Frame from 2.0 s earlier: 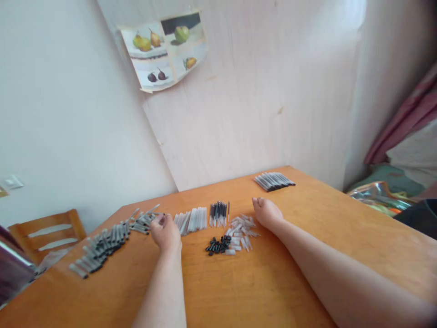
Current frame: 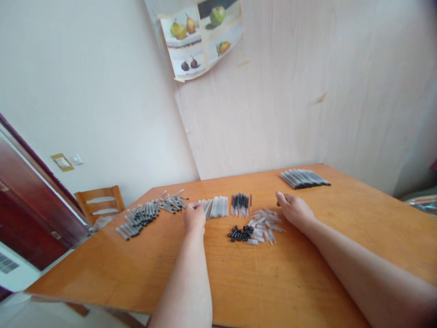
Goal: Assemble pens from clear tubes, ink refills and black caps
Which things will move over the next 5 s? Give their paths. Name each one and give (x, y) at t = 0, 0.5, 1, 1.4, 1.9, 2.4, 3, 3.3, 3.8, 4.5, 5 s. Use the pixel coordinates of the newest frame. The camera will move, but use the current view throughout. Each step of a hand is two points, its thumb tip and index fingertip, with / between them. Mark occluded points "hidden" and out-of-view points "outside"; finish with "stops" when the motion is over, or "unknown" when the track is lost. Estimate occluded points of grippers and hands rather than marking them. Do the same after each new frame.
clear pen tube: hidden hidden (200, 206) (203, 196) (206, 195) (210, 194) (208, 193) (208, 194) (212, 193) stops
right hand: (277, 194)/(279, 207) (278, 194)/(278, 207) (277, 193)/(279, 207) (278, 193)/(279, 207) (277, 194)/(279, 207) (271, 200)/(275, 207) (271, 203)/(271, 206) (272, 203)/(272, 205) (264, 200)/(265, 202) (255, 200)/(256, 202) (243, 204)/(246, 206)

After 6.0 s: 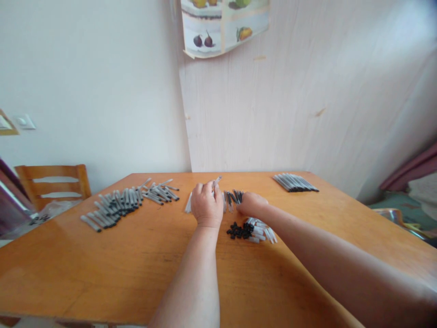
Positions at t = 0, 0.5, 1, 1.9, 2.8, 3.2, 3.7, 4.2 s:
clear pen tube: (214, 186) (214, 186) (215, 186) (229, 194) (233, 196) (235, 196) (235, 196) (239, 203)
black ink refill: (240, 205) (244, 189) (272, 183) (265, 182) (264, 184) (266, 184) (275, 183) (264, 187)
left hand: (216, 187)/(215, 184) (216, 187)/(215, 184) (219, 189)/(218, 187) (234, 195)/(233, 192) (237, 197)/(237, 193) (238, 197)/(238, 194) (235, 198)/(238, 193) (249, 210)/(246, 199)
right hand: (239, 208)/(242, 206) (251, 198)/(253, 201) (272, 189)/(270, 186) (284, 177)/(282, 175) (282, 177)/(280, 176) (284, 176)/(282, 176) (289, 176)/(288, 180) (273, 190)/(275, 189)

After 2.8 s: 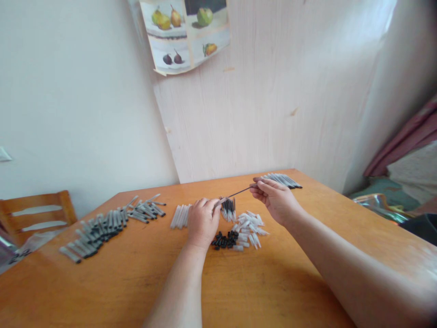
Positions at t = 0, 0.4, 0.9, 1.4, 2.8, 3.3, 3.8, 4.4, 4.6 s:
clear pen tube: (217, 205) (219, 205) (220, 205) (225, 211) (219, 211) stops
black ink refill: (242, 191) (244, 191) (254, 187) (246, 193) (246, 195) stops
left hand: (219, 206)/(220, 202) (220, 207)/(221, 203) (218, 207)/(221, 203) (234, 218)/(231, 207) unknown
right hand: (258, 183)/(257, 181) (259, 182)/(258, 181) (266, 180)/(267, 183) (254, 195)/(256, 194) stops

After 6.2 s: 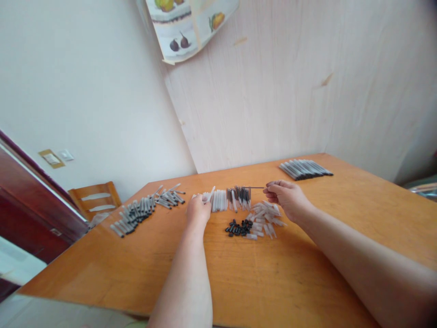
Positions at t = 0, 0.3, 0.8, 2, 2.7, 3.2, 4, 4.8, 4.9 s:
black ink refill: (257, 188) (257, 189) (257, 188) (256, 186) (246, 180) (242, 192) (243, 194) (246, 199) (246, 199)
right hand: (268, 189)/(268, 187) (268, 190)/(267, 188) (265, 192)/(265, 189) (263, 188)/(261, 186) (253, 185)/(251, 183) (250, 193)/(248, 194) (250, 197)/(249, 197) (251, 203)/(255, 204) (252, 203)/(255, 204)

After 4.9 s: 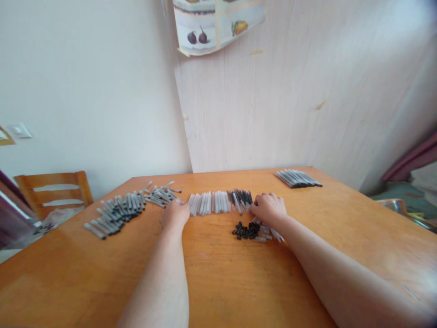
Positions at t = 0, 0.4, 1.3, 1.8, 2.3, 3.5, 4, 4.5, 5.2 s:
black ink refill: (249, 202) (250, 201) (242, 188) (241, 189) (245, 187) (243, 185) (250, 186) (251, 188) (258, 191)
clear pen tube: (190, 202) (190, 202) (190, 202) (187, 204) (185, 193) (198, 185) (220, 198) (222, 201) (228, 209)
right hand: (255, 206)/(257, 207) (257, 202)/(259, 206) (252, 196)/(253, 199) (253, 199)/(253, 202) (255, 196)/(255, 199) (264, 183)/(258, 182) (270, 179)/(266, 176) (269, 180)/(265, 176) (264, 183)/(269, 183)

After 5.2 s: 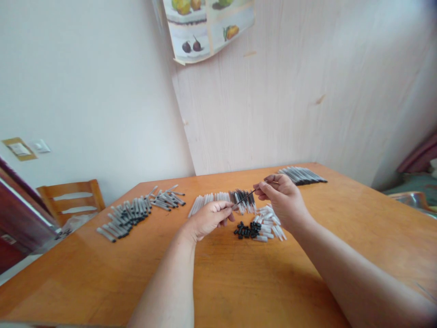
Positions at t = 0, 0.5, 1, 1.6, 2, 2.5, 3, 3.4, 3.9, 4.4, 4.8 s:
black ink refill: (255, 190) (247, 197) (233, 205) (223, 215) (223, 216) (223, 216) stops
small black pen cap: hidden hidden hidden hidden hidden (252, 225) (245, 203) (242, 205) stops
right hand: (261, 181)/(266, 181) (255, 187)/(256, 189) (244, 206)/(235, 206) (252, 203)/(244, 203) (258, 224)/(257, 225) (254, 223)/(255, 224) (246, 206)/(246, 201) (244, 208)/(245, 203) (244, 209)/(244, 204) stops

